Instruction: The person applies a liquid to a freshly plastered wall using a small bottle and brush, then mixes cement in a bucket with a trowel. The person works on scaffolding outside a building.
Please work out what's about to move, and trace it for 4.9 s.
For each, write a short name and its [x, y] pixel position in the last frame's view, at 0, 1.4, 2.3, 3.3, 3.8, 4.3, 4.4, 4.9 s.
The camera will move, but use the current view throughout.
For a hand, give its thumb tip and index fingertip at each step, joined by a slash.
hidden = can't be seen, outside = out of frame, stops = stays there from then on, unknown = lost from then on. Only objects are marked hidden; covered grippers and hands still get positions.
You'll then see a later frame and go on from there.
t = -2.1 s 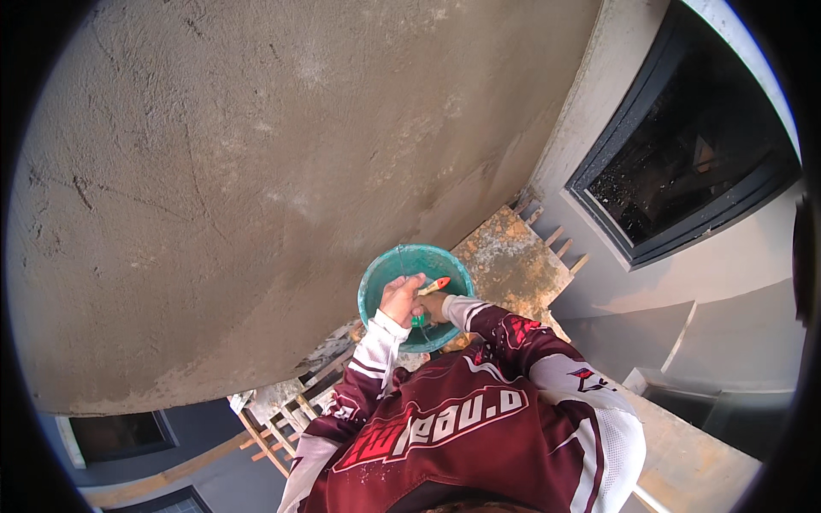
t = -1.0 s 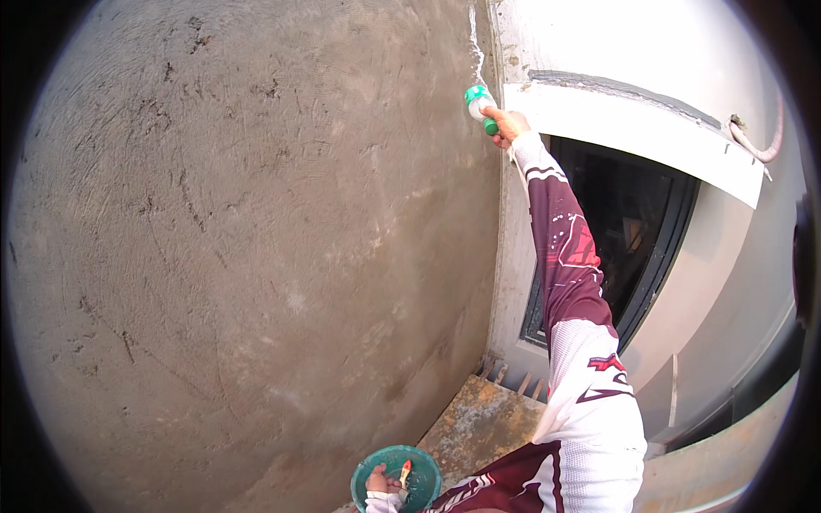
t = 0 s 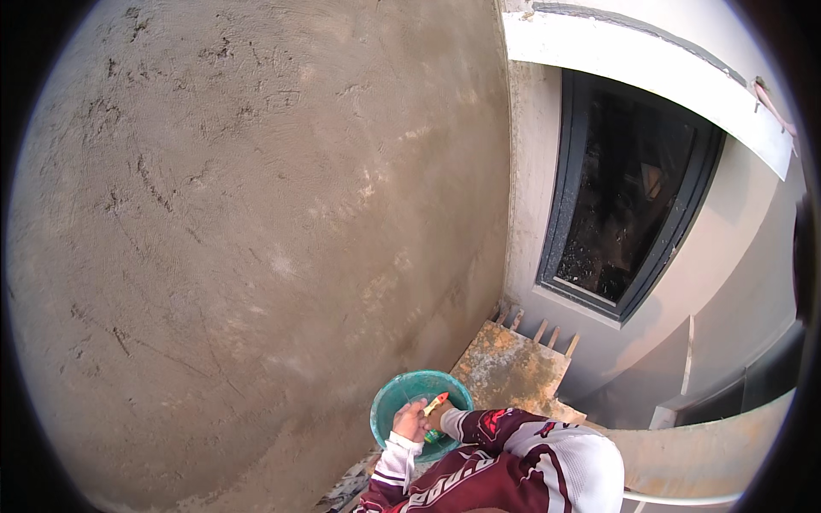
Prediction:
green plastic bucket: [421, 416] [411, 441] [418, 419] [400, 447] [405, 448] [388, 458] [389, 462] [387, 507]
cut Sprite bottle: [432, 435] [452, 42] hidden [430, 83] [373, 321] [399, 464] [384, 476] outside
paintbrush with red-tipped handle: [434, 405] [418, 435] [429, 407] [408, 441] [408, 440] [372, 460] [378, 461] [372, 509]
left hand: [423, 401]/[418, 408] [402, 423]/[403, 430] [425, 406]/[417, 412] [398, 426]/[403, 433] [393, 430]/[398, 434] [400, 439]/[402, 446] [397, 444]/[400, 453] [383, 483]/[389, 488]
right hand: [425, 421]/[419, 413] [460, 53]/[468, 60] [437, 432]/[428, 425] [436, 107]/[440, 103] [394, 329]/[387, 316] [422, 445]/[402, 436] [425, 437]/[408, 430] [420, 446]/[406, 444]

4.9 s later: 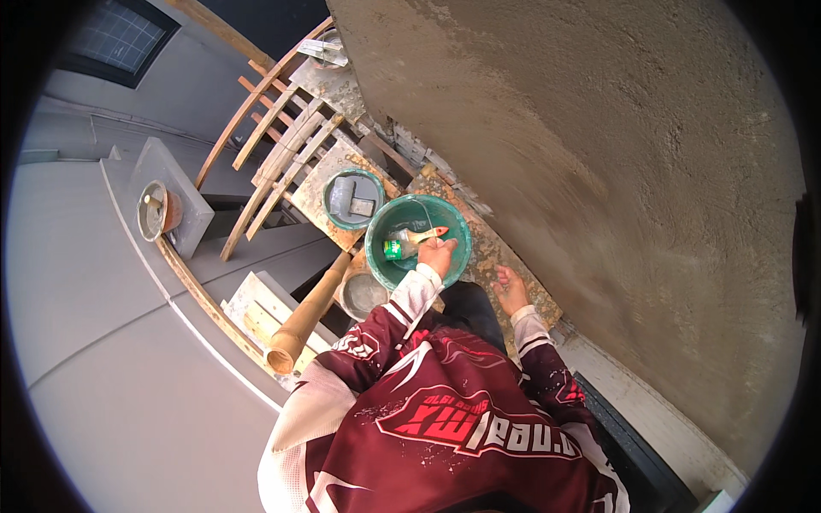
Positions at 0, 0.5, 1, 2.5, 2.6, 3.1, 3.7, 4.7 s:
green plastic bucket: [418, 245] [414, 249] [402, 250] [352, 249] [355, 251] [376, 273] [379, 276] [396, 308]
cut Sprite bottle: [398, 249] [395, 257] [422, 259] [375, 192] [375, 193] [369, 228] [395, 229] [442, 306]
paintbrush with red-tipped handle: [422, 236] [405, 243] [462, 241] hidden hidden hidden [362, 200] [362, 200]
clear cut plastic bottle: [341, 196] [341, 196] [341, 196] [341, 196] [341, 196] [346, 190] [368, 223] [425, 316]
left hand: [455, 243]/[447, 251] [435, 260]/[426, 277] [434, 255]/[431, 270] [413, 279]/[418, 290] [415, 280]/[420, 291] [438, 295]/[440, 307] [423, 288]/[429, 299] [443, 330]/[444, 341]
right hand: [495, 285]/[499, 268] [422, 259]/[410, 235] [435, 261]/[428, 235] [370, 184]/[370, 179] [369, 185]/[369, 180] [346, 219]/[345, 219] [376, 229]/[368, 220] [416, 240]/[413, 233]

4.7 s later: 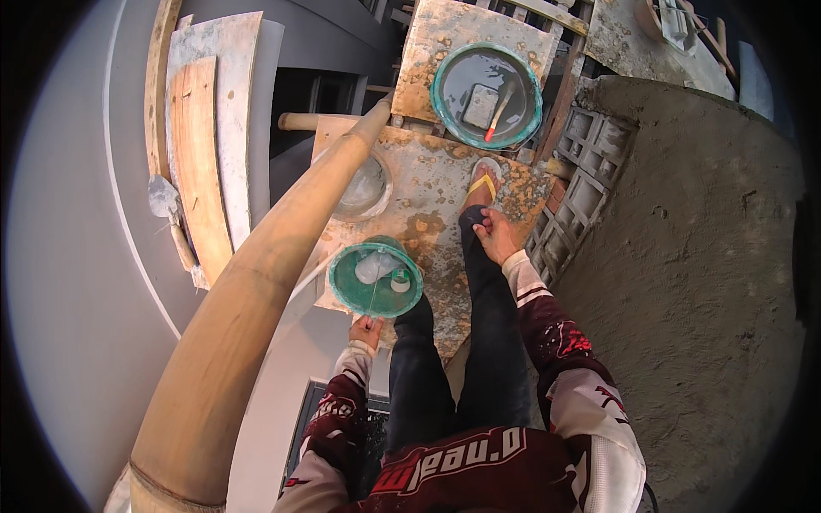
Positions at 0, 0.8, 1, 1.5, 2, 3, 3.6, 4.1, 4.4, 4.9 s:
green plastic bucket: [376, 278] [342, 298] stops
cut Sprite bottle: [400, 278] [356, 303] stops
clear cut plastic bottle: [376, 267] [347, 286] stops
left hand: [381, 318]/[369, 330] [345, 352]/[335, 337] [348, 345]/[336, 333] [423, 197]/[422, 197] [451, 87]/[452, 90] [474, 94]/[467, 96] [479, 124]/[478, 114] [480, 119]/[482, 107] [475, 104]/[477, 101] [423, 146]/[419, 144]
right hand: [479, 228]/[484, 215] [468, 236]/[474, 225] [471, 223]/[476, 213] [480, 95]/[481, 92] [464, 95]/[469, 98] [471, 101]/[473, 90] [482, 88]/[477, 93] [480, 90]/[474, 93] [470, 101]/[468, 96] [529, 128]/[536, 127]

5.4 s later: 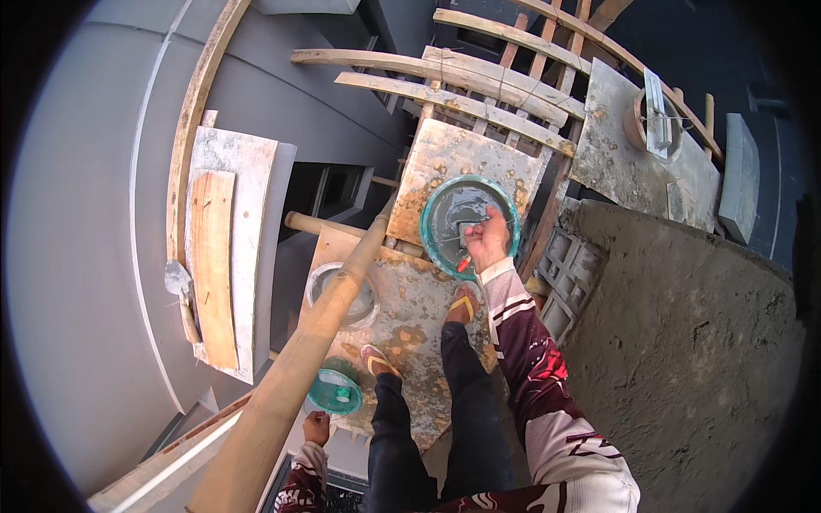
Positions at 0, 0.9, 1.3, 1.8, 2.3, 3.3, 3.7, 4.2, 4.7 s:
left hand: [325, 416]/[323, 416] [295, 480]/[294, 481] [291, 469]/[285, 468] [261, 429]/[261, 433] [262, 436]/[269, 421] [313, 443]/[313, 441] [265, 411]/[264, 407] unknown
right hand: [490, 209]/[487, 213] [479, 165]/[474, 167] [529, 280]/[542, 276] [579, 408]/[568, 404] [491, 440]/[507, 422] unknown

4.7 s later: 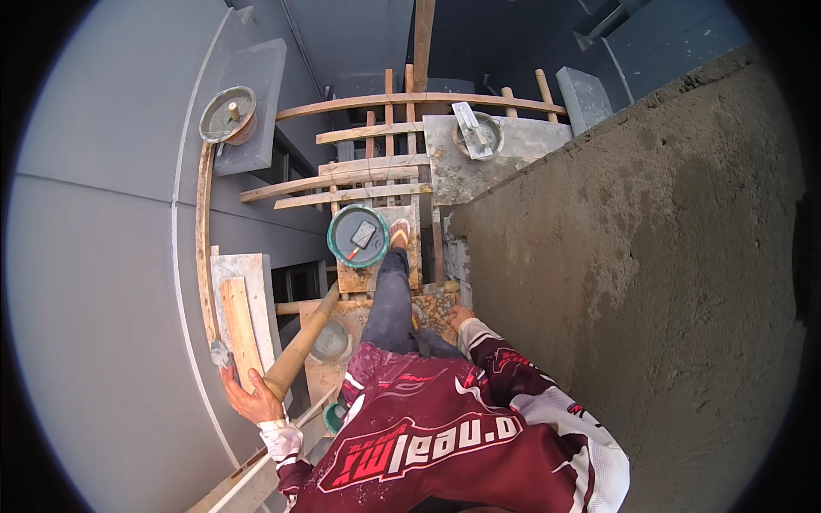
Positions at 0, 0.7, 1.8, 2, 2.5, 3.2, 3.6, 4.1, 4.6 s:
rectangular plastering float: [471, 130] [472, 127] [312, 199] [304, 246] [300, 298] [311, 233] [347, 165] [398, 184] [415, 187]
left hand: [251, 372]/[230, 368] [269, 348]/[246, 350] [325, 229]/[329, 239] [302, 262]/[307, 272] [310, 321]/[298, 331] [331, 257]/[326, 262] [369, 180]/[371, 191] [231, 144]/[218, 156] [213, 100]/[219, 111]
right hand: [445, 320]/[449, 312] [468, 159]/[477, 154] [347, 246]/[342, 230] [383, 196]/[382, 187] [499, 118]/[497, 127] [460, 135]/[474, 139] [375, 201]/[372, 177] [417, 212]/[419, 203] [432, 217]/[437, 210]

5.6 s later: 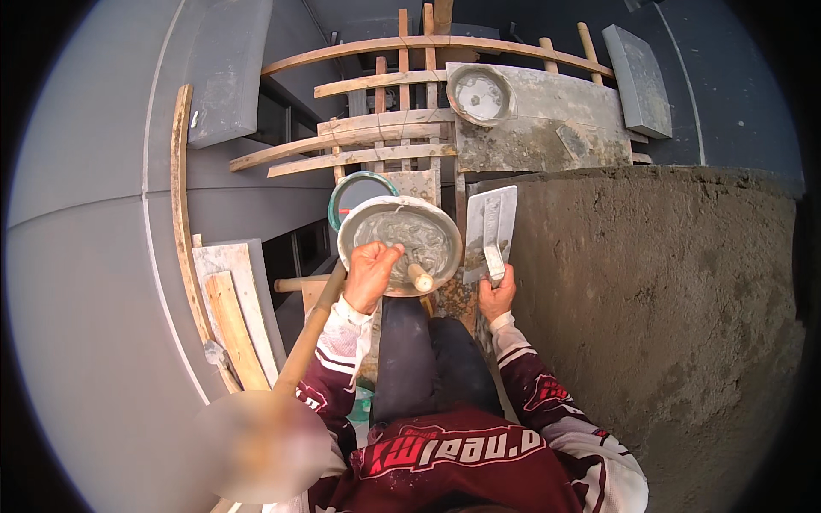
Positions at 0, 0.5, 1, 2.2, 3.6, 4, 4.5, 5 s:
rectangular plastering float: [490, 233] [482, 362] [461, 351] [385, 340] [391, 349] [394, 348] [390, 378] [368, 431]
brown bucket of cement mix: [400, 245] [441, 288] [425, 256] stops
wooden-handled trowel: [418, 274] [451, 324] [422, 281] [427, 280] [419, 256] [442, 283] stops
left hand: [395, 246]/[380, 268] [455, 308]/[445, 310] [435, 290]/[424, 292] [381, 343]/[384, 350] [388, 353]/[392, 359] [393, 355]/[397, 362] [387, 385]/[395, 389] [362, 434]/[370, 430]
right hand: [486, 278]/[493, 268] [475, 387]/[481, 381] [452, 378]/[458, 372] [418, 292]/[428, 278] [407, 261]/[409, 248] [377, 227]/[376, 218] [393, 308]/[390, 303] [374, 393]/[371, 387]

